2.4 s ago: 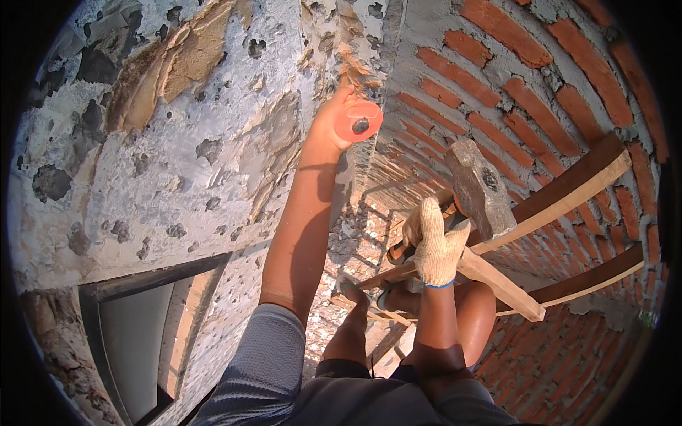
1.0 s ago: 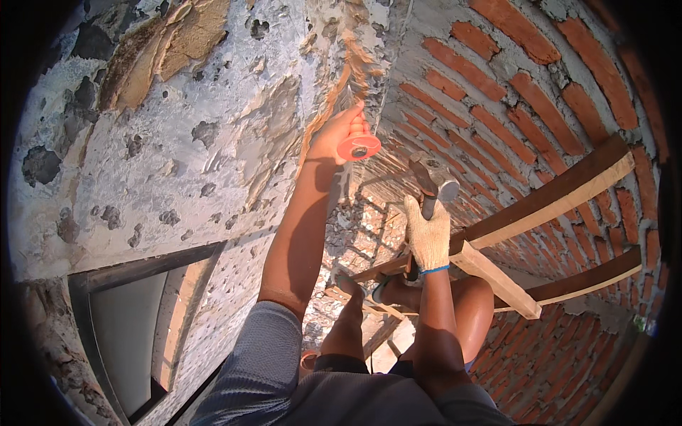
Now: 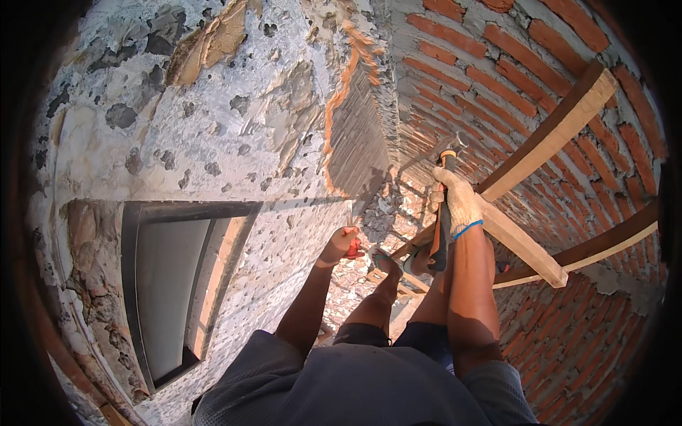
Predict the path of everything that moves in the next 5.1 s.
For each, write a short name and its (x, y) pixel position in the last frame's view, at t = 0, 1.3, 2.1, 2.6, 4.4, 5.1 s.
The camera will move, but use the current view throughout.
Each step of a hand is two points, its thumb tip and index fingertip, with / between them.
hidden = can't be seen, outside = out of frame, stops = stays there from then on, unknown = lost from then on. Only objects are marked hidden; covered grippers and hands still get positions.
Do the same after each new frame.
chisel with orange hand guard: (353, 245) (374, 123) (366, 118) (393, 229) (382, 106) (378, 76)
small sledgehammer with black and orange handle: (447, 176) (452, 163) (447, 161) (449, 160) (447, 159) (448, 152)
left hand: (358, 230)/(358, 234) (380, 96)/(381, 112) (368, 98)/(372, 105) (394, 215)/(396, 216) (376, 80)/(384, 87) (378, 45)/(380, 52)

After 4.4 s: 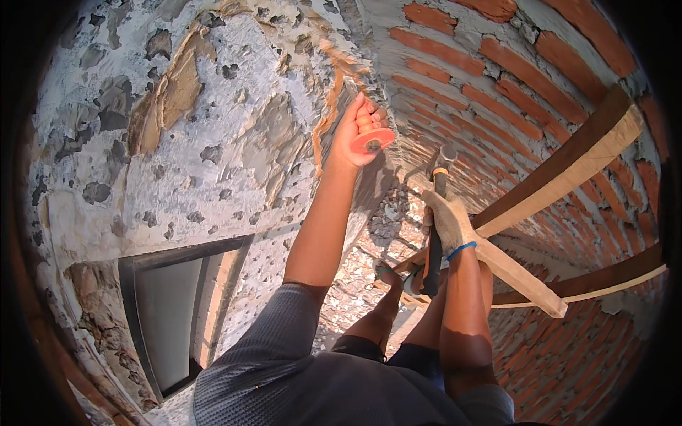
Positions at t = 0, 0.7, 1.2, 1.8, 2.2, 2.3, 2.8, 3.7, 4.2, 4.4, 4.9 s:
chisel with orange hand guard: (369, 131) (364, 97) (362, 89) (371, 82) (356, 87) (354, 88) (347, 92) (359, 88) (371, 85) (365, 101) (372, 296)
small sledgehammer with black and orange handle: (440, 186) (440, 181) (376, 145) (347, 135) (362, 192) (369, 188) (364, 208) (401, 241) (373, 145) (430, 197) (444, 182)
left hand: (361, 101)/(369, 110) (362, 61)/(364, 69) (363, 57)/(363, 67) (358, 52)/(360, 62) (351, 55)/(356, 64) (350, 54)/(353, 65) (342, 52)/(344, 65) (351, 51)/(352, 63) (361, 57)/(364, 69) (355, 71)/(358, 83) (373, 281)/(375, 284)
right hand: (425, 192)/(430, 202) (423, 191)/(426, 196) (366, 163)/(375, 144) (337, 164)/(355, 156) (346, 178)/(351, 169) (344, 169)/(348, 163) (344, 171)/(346, 164) (348, 170)/(359, 162) (362, 159)/(370, 148) (395, 181)/(402, 173) (430, 184)/(434, 191)

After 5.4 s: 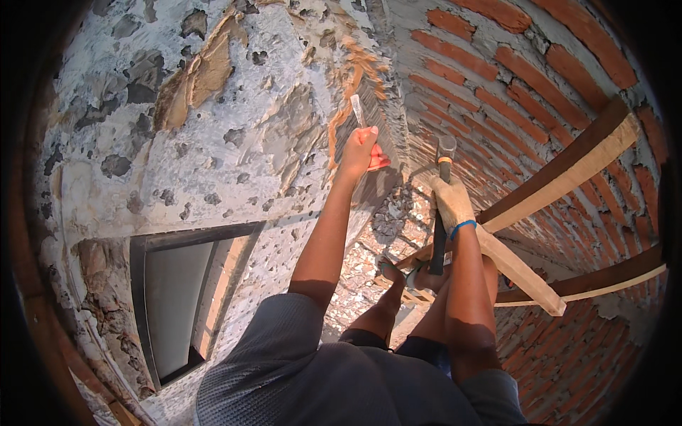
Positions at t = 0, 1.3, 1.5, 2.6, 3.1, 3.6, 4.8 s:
chisel with orange hand guard: (371, 148) (357, 161) (361, 153) (391, 193) (401, 123) (397, 126) (396, 114)
left hand: (374, 132)/(374, 136) (351, 137)/(358, 147) (351, 130)/(357, 135) (390, 169)/(397, 173) (405, 100)/(408, 104) (388, 102)/(393, 107) (386, 81)/(401, 91)
right hand: (432, 178)/(433, 187) (434, 176)/(439, 186) (434, 175)/(437, 185) (437, 172)/(436, 181) (438, 171)/(438, 178) (437, 170)/(438, 179) (437, 165)/(435, 167)

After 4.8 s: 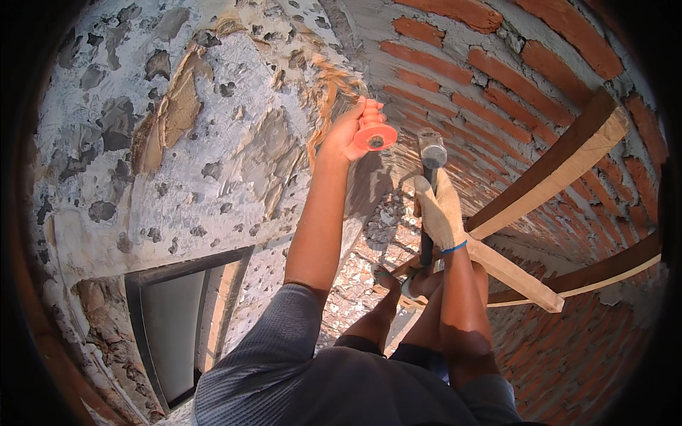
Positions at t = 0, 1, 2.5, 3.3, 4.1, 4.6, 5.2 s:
chisel with orange hand guard: (373, 128) (368, 132) (364, 118) (343, 98) (336, 77) (349, 44) (348, 48)
small sledgehammer with black and orange handle: (429, 178) (399, 178) (396, 197) (425, 195) (408, 205) (425, 124) (374, 67)
left hand: (360, 95)/(377, 104) (378, 104)/(373, 107) (365, 97)/(362, 101) (331, 69)/(336, 72) (318, 51)/(326, 56) (318, 45)/(334, 31) (328, 37)/(344, 29)
right hand: (417, 178)/(416, 179) (384, 187)/(386, 186) (374, 199)/(381, 188) (411, 202)/(413, 196) (399, 215)/(402, 205) (410, 140)/(405, 138) (356, 78)/(380, 76)

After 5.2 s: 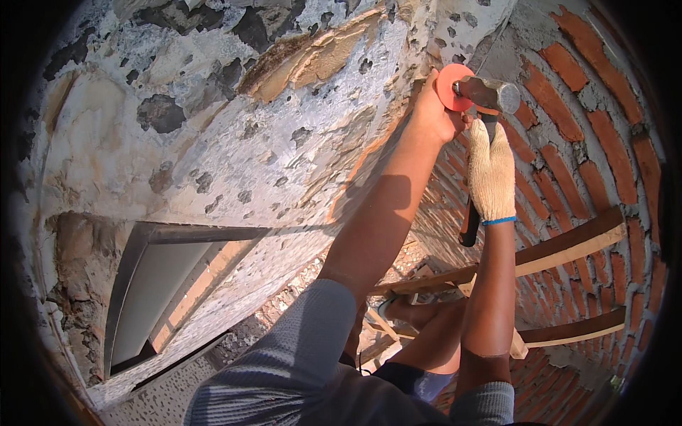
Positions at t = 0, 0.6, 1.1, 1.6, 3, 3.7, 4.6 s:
chisel with orange hand guard: (453, 87) (467, 88) (451, 74) (433, 103) (278, 319) (307, 321) (387, 194)
small sledgehammer with black and orange handle: (486, 122) (511, 114) (565, 129) (573, 176) (429, 258) (410, 253) (436, 248)
left hand: (441, 68)/(459, 70) (453, 69)/(459, 81) (445, 59)/(447, 72) (431, 93)/(427, 101) (279, 328)/(277, 326) (304, 331)/(302, 324) (380, 176)/(385, 177)
right hand: (474, 125)/(480, 130) (495, 136)/(495, 126) (554, 129)/(525, 129) (539, 185)/(528, 182) (419, 257)/(418, 263) (399, 256)/(401, 260) (423, 250)/(424, 254)

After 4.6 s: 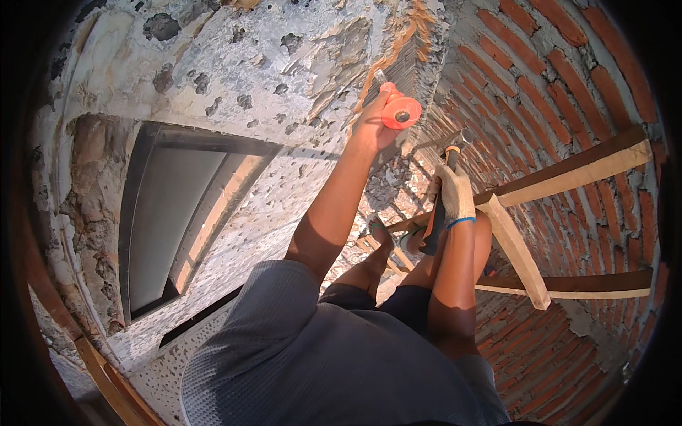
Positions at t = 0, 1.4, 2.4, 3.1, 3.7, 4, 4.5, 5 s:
chisel with orange hand guard: (396, 108) (415, 83) (414, 86) (410, 69) (415, 115) (415, 91) (406, 80) (393, 97)
small sledgehammer with black and orange handle: (451, 165) (497, 140) (494, 127) (441, 109) (488, 117) (487, 124) (467, 158) (426, 121)
left hand: (387, 89)/(393, 92) (410, 68)/(411, 69) (410, 72)/(409, 73) (405, 57)/(410, 56) (414, 97)/(410, 97) (412, 76)/(407, 77) (394, 63)/(395, 64) (395, 86)/(397, 87)
right hand: (437, 166)/(438, 171) (489, 150)/(476, 143) (476, 130)/(459, 132) (434, 112)/(429, 125) (477, 127)/(467, 140) (479, 132)/(467, 138) (442, 138)/(434, 129) (415, 130)/(418, 131)

